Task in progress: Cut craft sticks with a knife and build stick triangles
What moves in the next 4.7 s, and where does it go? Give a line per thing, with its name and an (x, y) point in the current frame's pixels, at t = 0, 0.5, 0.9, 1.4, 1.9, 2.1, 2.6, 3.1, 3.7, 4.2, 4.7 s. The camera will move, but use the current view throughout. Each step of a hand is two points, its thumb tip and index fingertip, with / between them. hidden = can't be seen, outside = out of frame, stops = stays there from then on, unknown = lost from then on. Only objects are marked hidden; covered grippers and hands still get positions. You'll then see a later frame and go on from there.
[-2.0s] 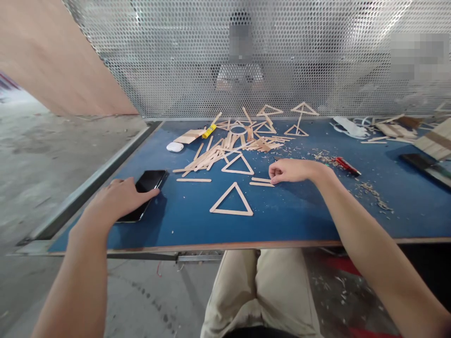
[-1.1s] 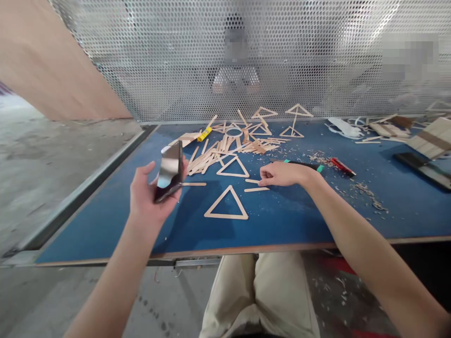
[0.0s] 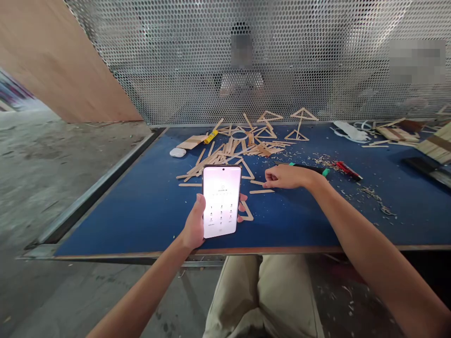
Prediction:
black smartphone: (221, 201) (219, 200) (210, 192) (175, 198) (141, 203) (146, 205) (149, 204) (148, 202) (145, 205) stops
left hand: (201, 192)/(238, 186) (198, 188)/(236, 186) (186, 178)/(220, 170) (151, 174)/(186, 181) (138, 176)/(142, 184) (150, 192)/(134, 188) (156, 209)/(132, 198) (155, 209)/(130, 197) (245, 215)/(248, 189) (252, 180)/(250, 177) (249, 182)/(248, 182)
right hand: (263, 187)/(274, 186) (262, 186)/(272, 186) (253, 184)/(262, 188) (253, 186)/(256, 189) (253, 189)/(258, 190) (254, 188)/(258, 190) (268, 192)/(270, 182) (269, 190)/(274, 189) (275, 191)/(276, 189) (272, 188)/(276, 189) (268, 188)/(272, 190)

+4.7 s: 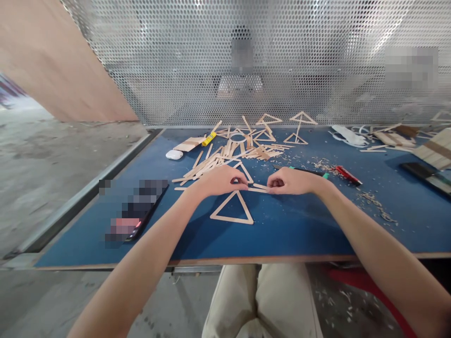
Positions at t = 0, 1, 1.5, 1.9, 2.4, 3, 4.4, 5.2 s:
small white glue tube: hidden hidden hidden hidden hidden (243, 122) (218, 134) (237, 158)
black and green utility knife: (310, 171) (310, 171) (310, 171) (306, 173) (303, 162) hidden (308, 167) (307, 161)
left hand: (248, 187)/(247, 187) (192, 240)/(171, 217) (255, 198)/(255, 185) (266, 191)/(263, 190) (254, 183)/(252, 185) (256, 156)/(279, 167) (225, 142)/(233, 146) (243, 163)/(242, 162)
right hand: (268, 193)/(272, 195) (268, 188)/(265, 185) (294, 154)/(291, 154) (297, 178)/(304, 173) (298, 162)/(298, 159) (228, 104)/(226, 108) (247, 156)/(244, 154) (304, 164)/(307, 159)

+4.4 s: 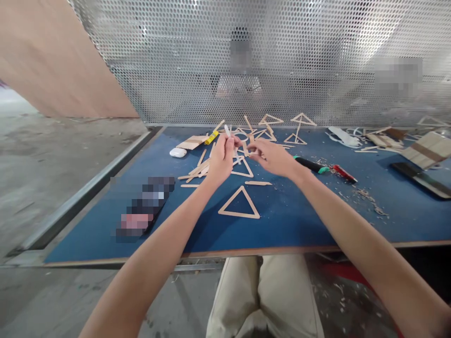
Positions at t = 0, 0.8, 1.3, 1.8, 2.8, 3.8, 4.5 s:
craft stick triangle: (240, 206) (240, 206) (240, 206) (240, 206) (240, 206) (245, 204) (257, 196)
craft stick triangle: (241, 168) (241, 168) (241, 168) (241, 168) (273, 185) (277, 171) (276, 173)
short cut craft stick: (261, 182) (261, 182) (262, 183) (253, 178) (234, 181) hidden hidden
short cut craft stick: (256, 184) (256, 184) (259, 184) (251, 180) (232, 183) hidden hidden
small white glue tube: (228, 132) (243, 156) (252, 175) (245, 172) (229, 172) (245, 179) (244, 181)
left hand: (235, 140)/(241, 144) (249, 160)/(247, 160) (256, 181)/(252, 181) (244, 180)/(241, 181) (227, 182)/(224, 184) (250, 190)/(243, 186) (249, 192)/(236, 191)
right hand: (253, 154)/(249, 152) (303, 162)/(306, 158) (316, 150)/(321, 147) (320, 158)/(326, 153) (285, 178)/(283, 182) (269, 174)/(285, 178) (269, 176)/(283, 179)

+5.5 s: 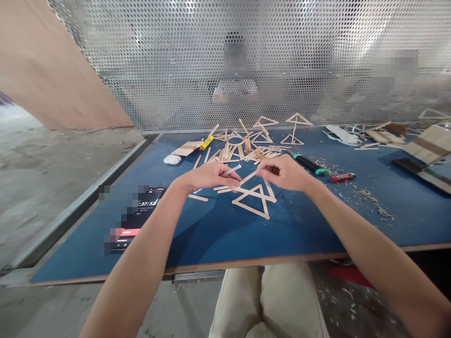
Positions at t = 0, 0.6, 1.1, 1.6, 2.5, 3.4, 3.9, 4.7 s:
craft stick triangle: (258, 187) (258, 184) (265, 172) (261, 175) stops
short cut craft stick: (226, 191) (226, 191) (228, 190) (230, 188) hidden (250, 179) (255, 186) (256, 194)
small white glue tube: (233, 170) (230, 165) (228, 174) (231, 177) (237, 178) (246, 176) (242, 178) (245, 185)
left hand: (241, 185)/(242, 186) (241, 182)/(240, 183) (236, 189)/(230, 186) (236, 188)/(230, 188) (237, 187)/(233, 188) (249, 181)/(249, 172) (251, 184)/(249, 184) (252, 193)/(249, 193)
right hand: (259, 175)/(258, 178) (261, 169)/(259, 173) (270, 160)/(268, 162) (267, 162)/(268, 161) (263, 166)/(261, 167) (255, 182)/(256, 184) (264, 192)/(262, 191) (264, 200)/(262, 198)

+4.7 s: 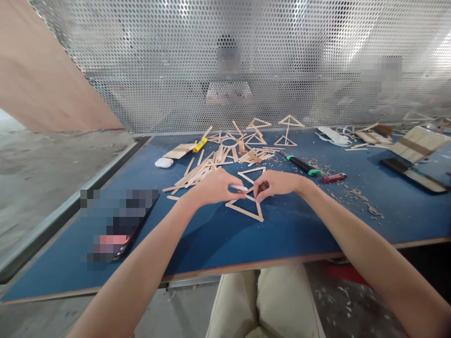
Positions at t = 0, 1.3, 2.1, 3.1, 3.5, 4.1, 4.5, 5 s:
small white glue tube: (239, 188) (240, 187) (244, 188) (246, 191) (247, 192) stops
left hand: (246, 196)/(242, 196) (242, 194)/(243, 194) (250, 194)/(241, 199) (251, 195)/(249, 198) (250, 196)/(252, 197) (248, 197)/(253, 199) stops

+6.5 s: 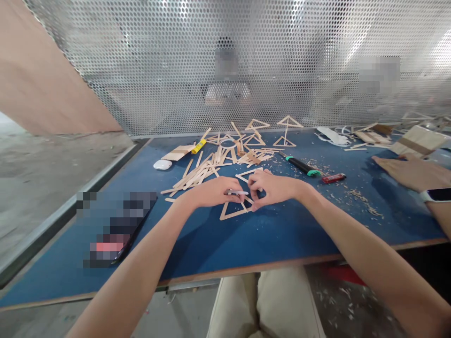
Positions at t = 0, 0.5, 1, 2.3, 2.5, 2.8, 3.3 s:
small white glue tube: (238, 192) (238, 193) (237, 191) (224, 171) (220, 165) hidden hidden
left hand: (243, 202)/(244, 203) (240, 201)/(242, 202) (239, 201)/(241, 200) (231, 178)/(232, 176) (219, 166)/(224, 166) (221, 173)/(227, 171) (230, 190)/(231, 190)
right hand: (252, 211)/(259, 205) (241, 209)/(247, 206) (239, 210)/(243, 206) stops

